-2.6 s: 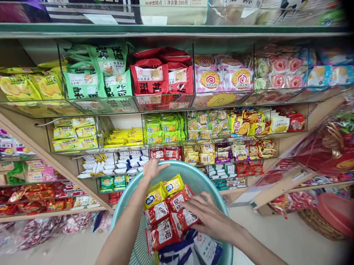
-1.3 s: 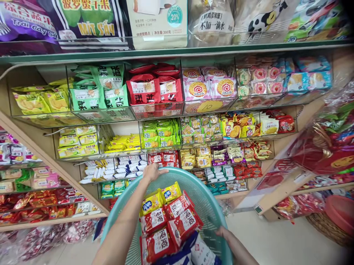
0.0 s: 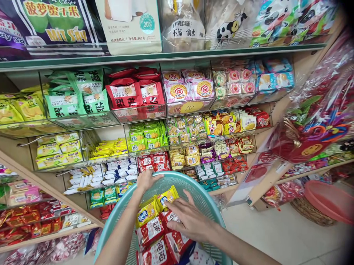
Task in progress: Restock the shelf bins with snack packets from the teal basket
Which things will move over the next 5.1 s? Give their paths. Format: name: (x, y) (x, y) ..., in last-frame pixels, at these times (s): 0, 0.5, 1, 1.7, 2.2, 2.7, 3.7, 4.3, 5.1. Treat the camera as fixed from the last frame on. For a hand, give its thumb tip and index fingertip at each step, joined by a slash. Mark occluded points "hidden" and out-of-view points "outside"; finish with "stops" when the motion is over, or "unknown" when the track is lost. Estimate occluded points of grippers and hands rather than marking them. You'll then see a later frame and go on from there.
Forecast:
teal plastic basket: (163, 227) (167, 227) (172, 228) (175, 227) (175, 225) (171, 207) (161, 215) (148, 218) (143, 219)
left hand: (164, 174)/(154, 179) (168, 175)/(158, 179) (175, 174)/(163, 177) (172, 183)/(162, 186) (167, 184)/(158, 190) (165, 170)/(158, 176) (151, 175)/(145, 181) (133, 187)/(127, 193) (125, 192)/(119, 203)
right hand: (168, 226)/(163, 205) (178, 233)/(171, 208) (184, 230)/(177, 205) (229, 214)/(227, 199) (226, 221)/(217, 218) (214, 203)/(207, 199) (192, 181)/(192, 173) (148, 163)/(147, 158) (153, 159)/(150, 160)

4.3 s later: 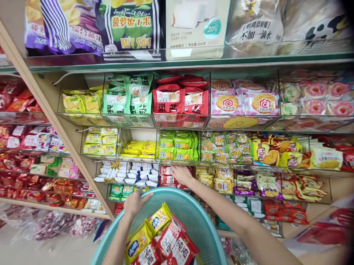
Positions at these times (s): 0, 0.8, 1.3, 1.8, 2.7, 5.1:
teal plastic basket: (160, 236) (154, 235) (154, 240) (158, 254) (161, 253) (166, 240)
left hand: (152, 193)/(144, 196) (143, 196)/(135, 204) (145, 196)/(137, 202) (152, 192)/(143, 196) (158, 190)/(148, 193) (165, 187)/(155, 192)
right hand: (171, 171)/(170, 166) (175, 168)/(172, 168) (173, 172)/(172, 167) (185, 188)/(182, 178) outside unknown

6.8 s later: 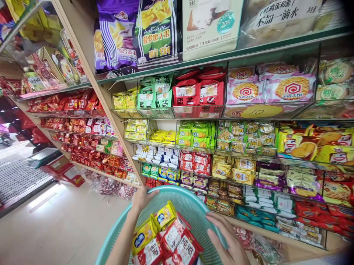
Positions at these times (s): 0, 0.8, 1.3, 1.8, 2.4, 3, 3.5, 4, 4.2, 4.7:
teal plastic basket: (164, 233) (118, 231) (116, 211) (118, 188) (126, 184) (131, 182) (128, 185) stops
small red and white snack packet: (148, 254) (148, 254) (148, 254) (148, 254) (148, 254) (148, 254) (148, 254) (119, 180) stops
left hand: (158, 190)/(150, 195) (121, 193)/(114, 199) (111, 189)/(106, 193) (125, 165)/(121, 168) (134, 155)/(133, 157) (138, 152)/(140, 153) stops
right hand: (210, 231)/(205, 218) (153, 236)/(151, 228) unknown

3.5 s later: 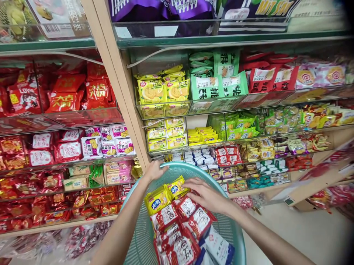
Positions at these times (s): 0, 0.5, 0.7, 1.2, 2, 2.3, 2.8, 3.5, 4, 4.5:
small red and white snack packet: (164, 217) (160, 220) (160, 221) (159, 221) (174, 205) (198, 224) (195, 227) (200, 224) stops
right hand: (188, 194)/(180, 189) (166, 229)/(158, 214) (167, 229)/(158, 215) (168, 224)/(156, 215) (182, 216)/(163, 196) (211, 232)/(187, 214) (208, 234)/(185, 217) (192, 197)/(186, 183) (191, 204)/(188, 196) (187, 208)/(180, 197)

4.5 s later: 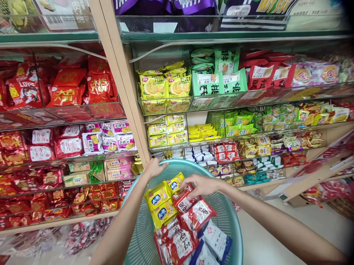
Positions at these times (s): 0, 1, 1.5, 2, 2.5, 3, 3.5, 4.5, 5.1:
small red and white snack packet: (186, 200) (186, 200) (186, 200) (185, 199) (185, 198) (185, 198) (182, 192) (190, 203) (199, 213)
large red and white snack packet: (180, 244) (175, 251) (174, 248) (182, 243) stops
right hand: (187, 201)/(181, 191) (180, 247)/(177, 239) outside/(162, 237) (182, 223)/(169, 204) (186, 197)/(180, 190) (187, 204)/(182, 196) (182, 197)/(180, 189) (181, 200)/(192, 203) (186, 204)/(188, 204)

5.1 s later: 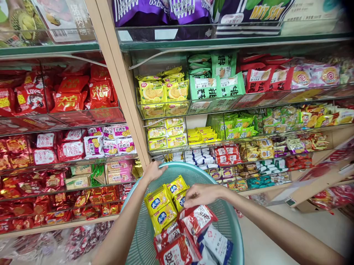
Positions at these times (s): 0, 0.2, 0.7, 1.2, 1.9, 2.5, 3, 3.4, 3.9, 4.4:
teal plastic basket: (182, 220) (183, 217) (182, 210) (182, 208) (183, 212) stops
pale yellow snack packet: hidden (175, 142) (175, 142) (175, 142) (175, 141) (176, 141) (175, 141) (180, 172) (185, 195) (184, 198)
right hand: (185, 208)/(188, 209) (184, 207)/(182, 207) (183, 151)/(179, 148) (180, 144)/(177, 138) (180, 143)/(178, 140) (179, 144)/(177, 142) (178, 142)/(173, 137) (183, 173)/(178, 166) (186, 197)/(180, 189) (184, 197)/(179, 193)

